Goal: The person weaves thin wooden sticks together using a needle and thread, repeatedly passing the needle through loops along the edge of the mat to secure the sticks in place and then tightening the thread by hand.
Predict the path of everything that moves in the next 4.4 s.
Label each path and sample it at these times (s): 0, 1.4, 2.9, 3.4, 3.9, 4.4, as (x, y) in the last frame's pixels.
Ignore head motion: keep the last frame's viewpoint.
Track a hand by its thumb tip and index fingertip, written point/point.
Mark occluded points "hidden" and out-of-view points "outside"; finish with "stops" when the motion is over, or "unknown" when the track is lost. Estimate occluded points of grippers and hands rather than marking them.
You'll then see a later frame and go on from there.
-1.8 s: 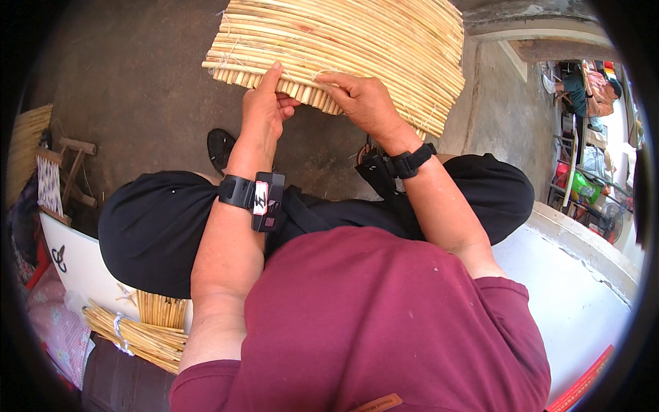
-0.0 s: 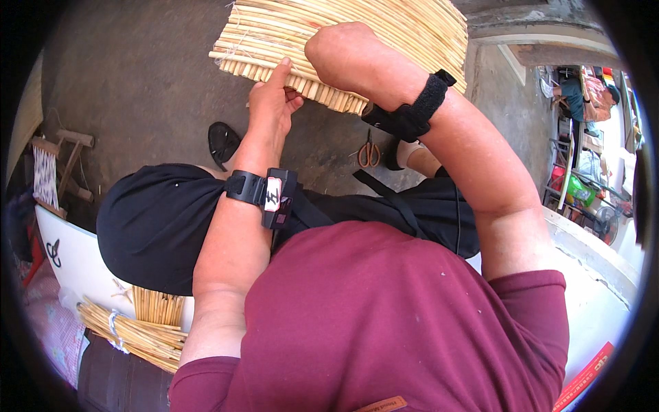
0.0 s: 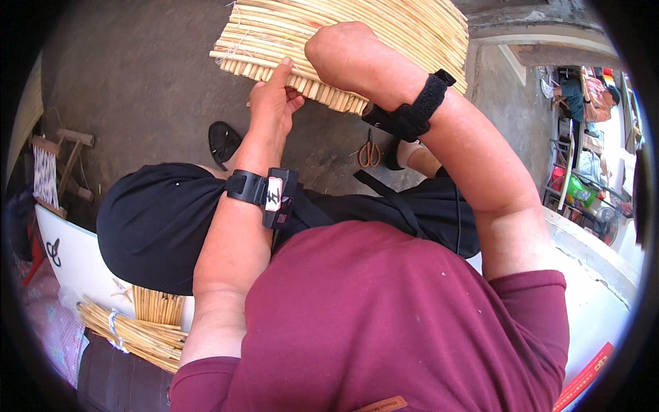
woven stick mat: (345, 31) (351, 34) (520, 25) (576, 118) (339, 26) (336, 27)
left hand: (288, 59)/(293, 68) (290, 60)/(292, 66) (292, 39)/(300, 40) (376, 91)/(371, 80) (204, 78)/(200, 64) (342, 99)/(348, 59)
right hand: (330, 62)/(326, 59) (318, 74)/(317, 73) (521, 90)/(540, 78) (586, 189)/(586, 169) (367, 84)/(361, 74) (405, 95)/(406, 89)

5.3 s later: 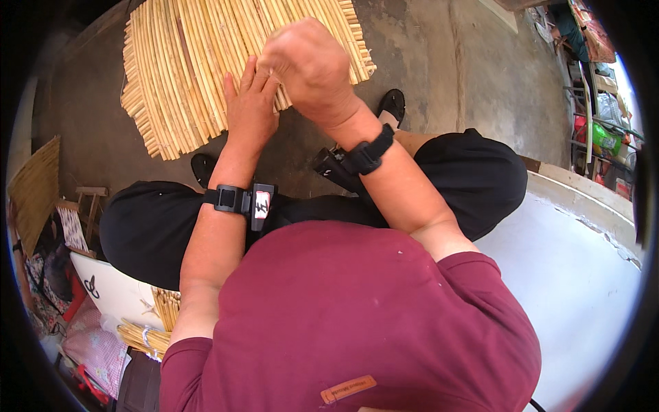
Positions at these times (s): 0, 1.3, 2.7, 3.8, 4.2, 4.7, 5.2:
woven stick mat: (227, 57) (229, 55) (311, 62) (293, 61) (292, 60) stops
metal needle with thread: hidden (323, 38) (321, 59) (250, 68) (247, 68) stops
left hand: (265, 102)/(280, 65) (304, 85)/(318, 90) (239, 69)/(235, 59) (223, 74)/(210, 69) (224, 73)/(213, 68) (225, 74)/(214, 73) (221, 73)/(208, 74)
right hand: (272, 61)/(277, 60) (333, 36)/(326, 32) (407, 34)/(400, 31) (270, 89)/(252, 69) stops

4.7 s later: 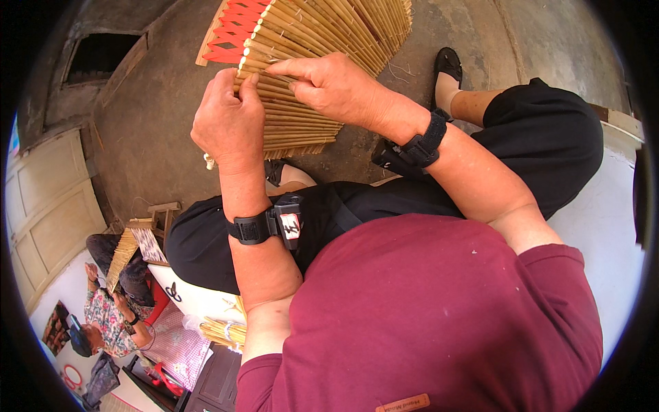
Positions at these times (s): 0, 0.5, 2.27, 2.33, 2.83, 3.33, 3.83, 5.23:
woven stick mat: (314, 43) (310, 43) (337, 58) (337, 58) (323, 52) (317, 50) (313, 57) (317, 59)
metal needle with thread: (268, 68) (264, 66) (349, 128) (352, 129) (336, 117) (330, 112) (323, 107) (321, 92)
left hand: (250, 77)/(238, 79) (246, 77)/(234, 81) (323, 158)/(311, 124) (322, 156)/(312, 122) (313, 148)/(303, 123) (308, 143)/(296, 126) (301, 142)/(291, 126) (311, 129)/(300, 102)
right hand: (296, 82)/(268, 68) (296, 78)/(268, 63) (370, 139)/(355, 135) (370, 137)/(355, 134) (350, 119)/(336, 118) (344, 114)/(332, 117) (334, 111)/(325, 112) (337, 93)/(337, 95)

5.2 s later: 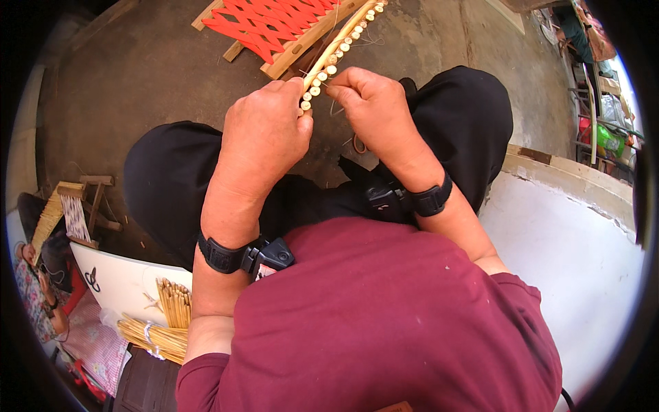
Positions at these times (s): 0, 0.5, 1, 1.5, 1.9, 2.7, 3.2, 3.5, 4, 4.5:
woven stick mat: (332, 54) (340, 51) (355, 44) (363, 46) (364, 45) (282, 139) (264, 145) (262, 150) (276, 158) (291, 177)
metal needle with thread: (321, 83) (302, 70) (312, 71) (319, 68) (313, 66) (283, 103) (267, 127) (263, 133) (260, 128) (267, 185)
left hand: (302, 113)/(300, 86) (303, 112)/(304, 87) (320, 113)/(313, 90) (328, 116)/(335, 81) (325, 117)/(334, 88) (241, 154)/(260, 137) (246, 161)/(248, 158) (242, 165)/(246, 159) (244, 164)/(247, 154) (260, 221)/(263, 188)
right hand: (337, 88)/(333, 90) (333, 85)/(333, 87) (349, 84)/(354, 85) (355, 87)/(363, 79) (352, 90)/(357, 81) (274, 131)/(283, 127) (264, 138)/(273, 143) (261, 144)/(268, 143) (256, 138)/(266, 136) (307, 170)/(313, 158)

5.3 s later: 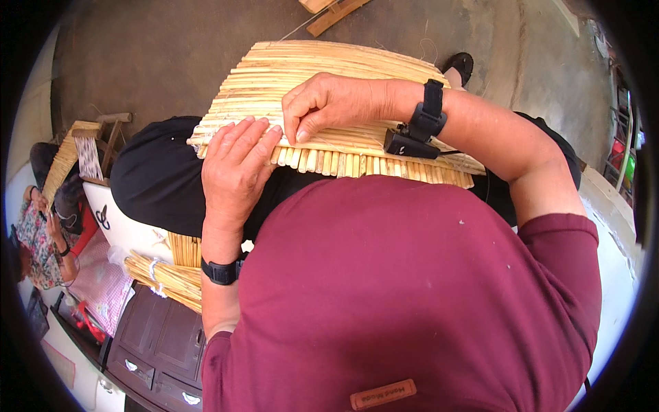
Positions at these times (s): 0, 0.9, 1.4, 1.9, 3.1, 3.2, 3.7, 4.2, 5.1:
woven stick mat: (335, 118) (324, 119) (332, 128) (329, 104) outside outside outside (357, 3) outside
metal needle with thread: (292, 136) (295, 49) (245, 75) (250, 27) (444, 6) (417, 1) (380, 40) (376, 30) outside
left hand: (265, 158)/(276, 128) (269, 159)/(286, 127) (282, 148)/(288, 129) (292, 135)/(296, 118) outside outside (242, 35)/(199, 27) (263, 27)/(293, 23) (208, 7)/(205, 6)
right hand: (300, 141)/(298, 140) outside/(302, 4) (256, 92)/(265, 81) (261, 35)/(276, 38) (492, 2)/(455, 4) (439, 3)/(416, 15) (383, 31)/(377, 37) (379, 27)/(374, 34) (374, 3)/(367, 4)

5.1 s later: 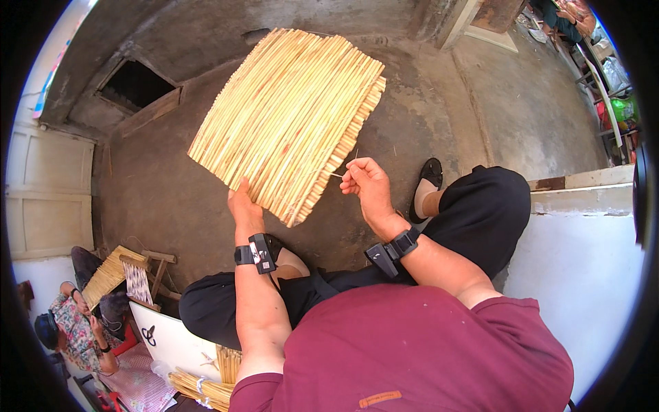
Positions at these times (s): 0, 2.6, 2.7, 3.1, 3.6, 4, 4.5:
woven stick mat: (288, 118) (278, 123) (278, 123) (278, 123) (278, 123) (278, 123) (310, 121)
metal needle with thread: (355, 157) (366, 145) (372, 150) (353, 173) (318, 176) (323, 150) (336, 196)
right hand: (351, 165)/(347, 168) (361, 161)/(359, 158) (365, 161)/(363, 159) (352, 183)/(348, 183) (318, 181)/(315, 177) (326, 148)/(323, 155) (337, 198)/(339, 203)

